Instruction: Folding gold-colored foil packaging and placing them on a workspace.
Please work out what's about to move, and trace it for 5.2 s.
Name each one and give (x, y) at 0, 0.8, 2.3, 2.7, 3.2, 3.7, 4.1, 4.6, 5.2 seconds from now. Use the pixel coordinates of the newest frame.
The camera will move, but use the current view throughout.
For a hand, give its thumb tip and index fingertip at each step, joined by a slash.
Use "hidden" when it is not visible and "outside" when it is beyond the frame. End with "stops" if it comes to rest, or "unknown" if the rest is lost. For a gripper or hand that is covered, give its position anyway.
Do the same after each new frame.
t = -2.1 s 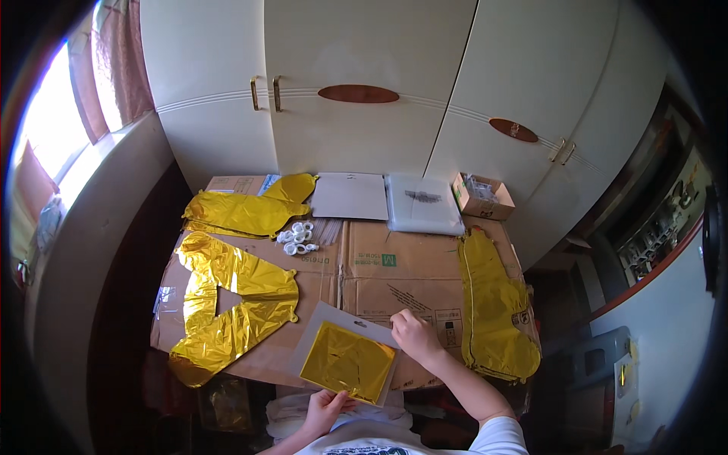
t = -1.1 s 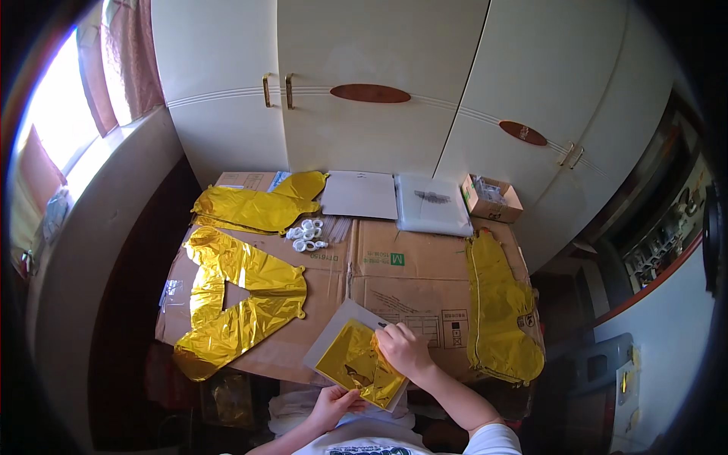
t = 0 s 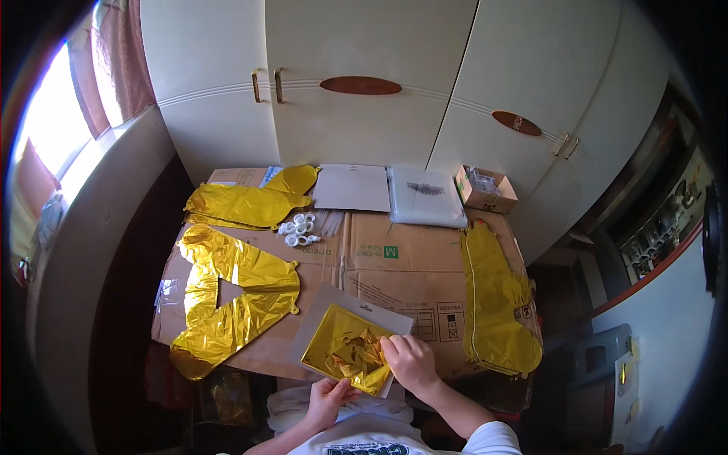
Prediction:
left hand: (346, 380)/(353, 378) (346, 380)/(353, 381) (349, 381)/(356, 386) (348, 380)/(358, 382) (348, 405)/(356, 394) (360, 410)/(359, 381) (364, 409)/(362, 380) (341, 410)/(345, 392) (356, 361)/(342, 314)
right hand: (388, 349)/(386, 342) (393, 353)/(392, 347) (348, 380)/(343, 367) (352, 377)/(347, 367) (365, 378)/(363, 369) (361, 379)/(359, 372) (361, 379)/(359, 371) (352, 355)/(351, 324) (347, 367)/(351, 318)

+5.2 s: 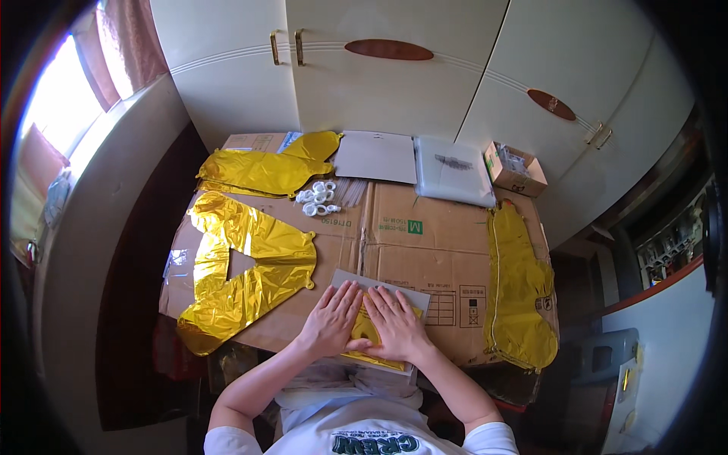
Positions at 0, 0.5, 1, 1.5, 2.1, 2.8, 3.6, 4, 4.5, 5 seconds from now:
clear packet with folded gold foil balloon and card: (377, 324) (406, 306) (420, 296) (420, 293) (422, 296) (426, 297) (428, 292) (430, 287) stops
small white ribbon roll: hidden hidden hidden hidden hidden (366, 296) (400, 320) (420, 313) (418, 309) hidden
left hand: (371, 341)/(359, 290) (402, 320)/(394, 274) (420, 320)/(422, 272) (420, 320)/(420, 271) (317, 217)/(314, 213) (361, 309)/(358, 305) (401, 355)/(397, 334) (415, 347)/(409, 318) (418, 334)/(416, 311) (428, 356)/(427, 316)
right hand: (361, 346)/(368, 295) (395, 331)/(409, 276) (411, 328)/(429, 281) (411, 332)/(428, 282) (409, 332)/(428, 292) (420, 331)/(416, 317) (424, 329)/(423, 322) (433, 316)/(433, 312) (431, 315)/(432, 312) (427, 320)/(427, 315)

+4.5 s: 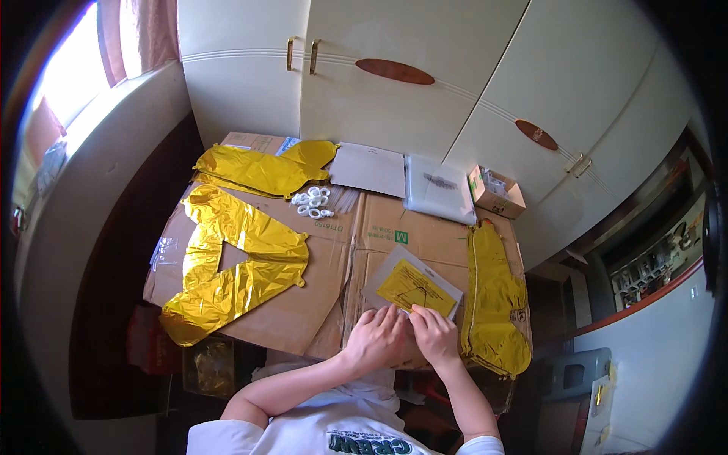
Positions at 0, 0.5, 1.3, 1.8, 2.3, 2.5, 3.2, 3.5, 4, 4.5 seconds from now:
clear packet with folded gold foil balloon and card: (414, 291) (413, 292) (406, 297) (405, 297) stops
left hand: (401, 337)/(400, 315) (410, 358)/(409, 320) (401, 361)/(399, 327) (399, 355)/(402, 330) (363, 338)/(367, 323) (357, 325)/(361, 308) (328, 225)/(326, 224) (344, 209)/(340, 209) (349, 203)/(345, 203) (355, 293)/(350, 287)
right hand: (414, 318)/(415, 315) (410, 323)/(410, 318) (400, 333)/(398, 320) (401, 335)/(398, 322) (397, 325)/(401, 308) (385, 312)/(391, 287) (376, 318)/(384, 291) (382, 324)/(391, 304) (385, 330)/(389, 325) (391, 324)/(394, 322)

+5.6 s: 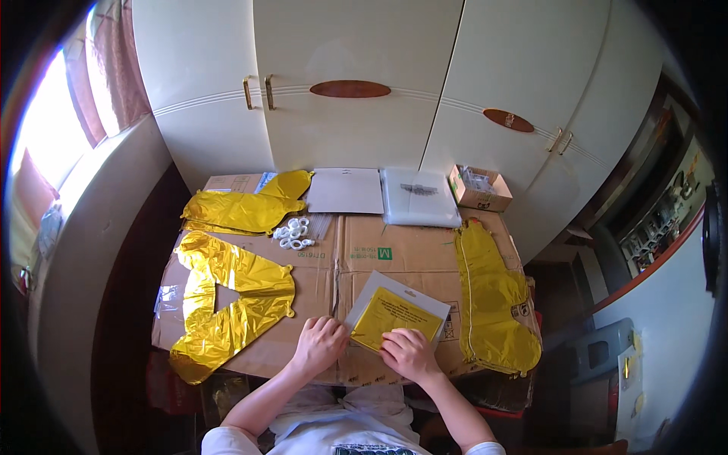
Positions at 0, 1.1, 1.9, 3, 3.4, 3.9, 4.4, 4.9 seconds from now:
left hand: (346, 339)/(343, 332) (344, 346)/(354, 332) (342, 359)/(353, 350) (351, 361)/(353, 353) (385, 399)/(391, 375) (388, 398)/(390, 374) stops
right hand: (383, 350)/(386, 343) (388, 340)/(391, 306) (356, 366)/(358, 364) (450, 358)/(459, 343) (428, 357)/(435, 339) (417, 358)/(422, 342) (404, 354)/(400, 344) (403, 351)/(400, 340)

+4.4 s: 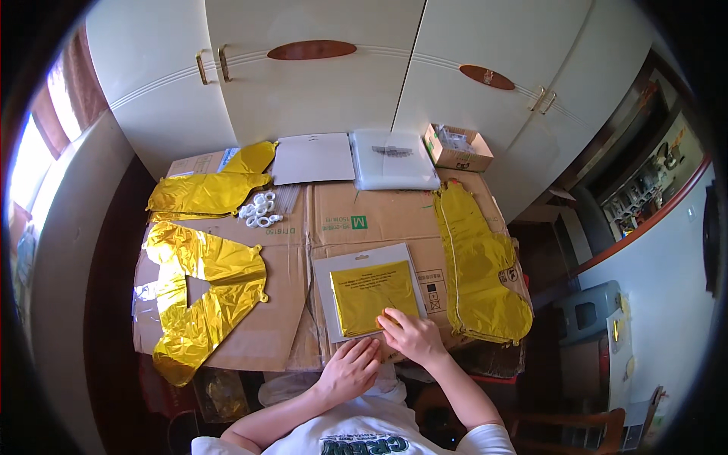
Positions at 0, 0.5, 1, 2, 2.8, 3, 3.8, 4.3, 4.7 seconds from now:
clear packet with folded gold foil balloon and card: (370, 293) (370, 292) (375, 294) (372, 296) (372, 297) (372, 305) (371, 321) stops
thin clear plastic straw: (336, 304) (335, 301) (340, 300) (338, 303) (336, 298) (336, 309) (335, 327) stops
left hand: (376, 374)/(378, 353) (375, 373)/(379, 353) (369, 371)/(375, 354) (364, 372)/(373, 359) (342, 352)/(345, 333) (331, 372)/(334, 347) (326, 369)/(328, 365) (327, 364)/(326, 363) (328, 361)/(324, 361)
right hand: (389, 330)/(383, 319) (388, 326)/(383, 315) (397, 329)/(397, 321) (391, 334)/(392, 329) (402, 353)/(402, 328) (416, 368)/(415, 337) (415, 356)/(420, 351) (416, 351)/(420, 349) (415, 349)/(420, 351)

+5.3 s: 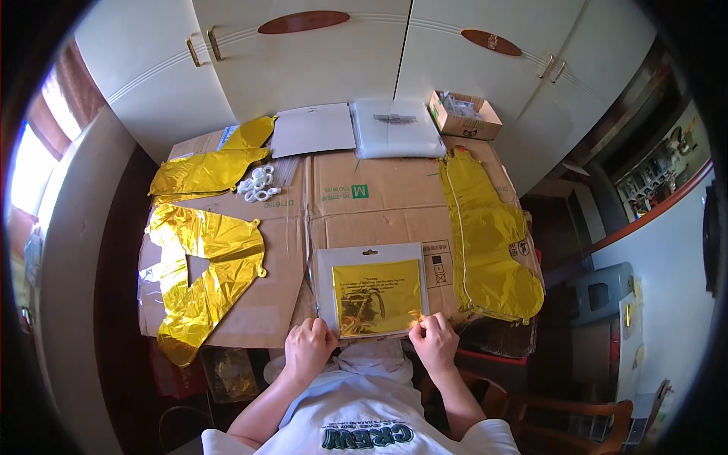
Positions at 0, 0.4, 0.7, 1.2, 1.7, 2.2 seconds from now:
left hand: (326, 331)/(320, 335) (316, 328)/(312, 326) (378, 364)/(379, 335) (381, 362)/(383, 328) (378, 359)/(383, 325) (340, 364)/(320, 325)
right hand: (420, 322)/(424, 325) (421, 322)/(430, 314) (420, 322)/(427, 307) (403, 342)/(392, 326) (427, 337)/(418, 316) (424, 336)/(423, 332)

